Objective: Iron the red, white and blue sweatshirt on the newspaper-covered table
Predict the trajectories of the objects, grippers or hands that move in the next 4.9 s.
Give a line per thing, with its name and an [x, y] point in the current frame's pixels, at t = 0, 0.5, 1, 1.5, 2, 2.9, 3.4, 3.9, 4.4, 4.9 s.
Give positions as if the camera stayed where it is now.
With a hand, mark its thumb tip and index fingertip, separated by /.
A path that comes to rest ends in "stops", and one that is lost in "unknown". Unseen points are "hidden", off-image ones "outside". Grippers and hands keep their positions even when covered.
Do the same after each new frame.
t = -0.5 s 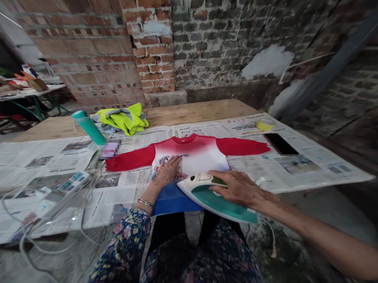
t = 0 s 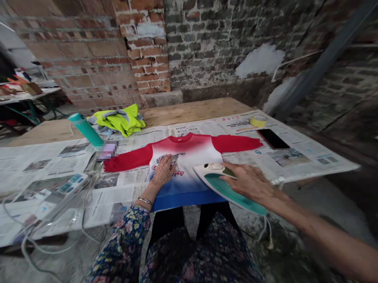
teal and white steam iron: [230, 187] [225, 182] [234, 154] [224, 181] [224, 182] [202, 189] [202, 194] [232, 155] [169, 142] [153, 155]
left hand: [173, 165]/[174, 157] [171, 165]/[174, 158] [172, 166]/[174, 158] [171, 166]/[170, 156] [172, 164]/[170, 154] [152, 205]/[155, 192] [149, 204]/[148, 186] [179, 200]/[183, 185] [208, 207]/[200, 185] [200, 202]/[200, 186]
right hand: [221, 176]/[217, 167] [219, 169]/[215, 162] [230, 145]/[230, 139] [217, 169]/[215, 164] [216, 170]/[215, 166] [194, 182]/[190, 171] [194, 185]/[192, 177] [221, 145]/[220, 139] [161, 139]/[166, 133] [144, 152]/[148, 146]

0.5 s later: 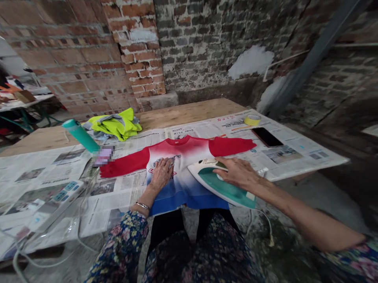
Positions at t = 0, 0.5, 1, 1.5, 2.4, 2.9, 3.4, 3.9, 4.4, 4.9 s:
teal and white steam iron: [222, 182] [230, 154] [221, 181] [221, 182] [200, 190] [200, 195] [228, 155] [165, 145] [150, 158] [182, 134]
left hand: [169, 167]/[172, 160] [170, 168]/[172, 160] [169, 168]/[168, 158] [170, 166]/[167, 156] [151, 209]/[153, 195] [148, 208]/[146, 190] [177, 202]/[181, 187] [207, 207]/[198, 186] [199, 203]/[198, 187] [197, 204]/[197, 187]
right hand: [215, 169]/[212, 162] [226, 145]/[226, 139] [214, 169]/[212, 164] [213, 170]/[212, 166] [191, 183]/[188, 172] [192, 186]/[190, 178] [217, 145]/[216, 139] [157, 142]/[162, 135] [141, 155]/[145, 149] [172, 130]/[179, 126]

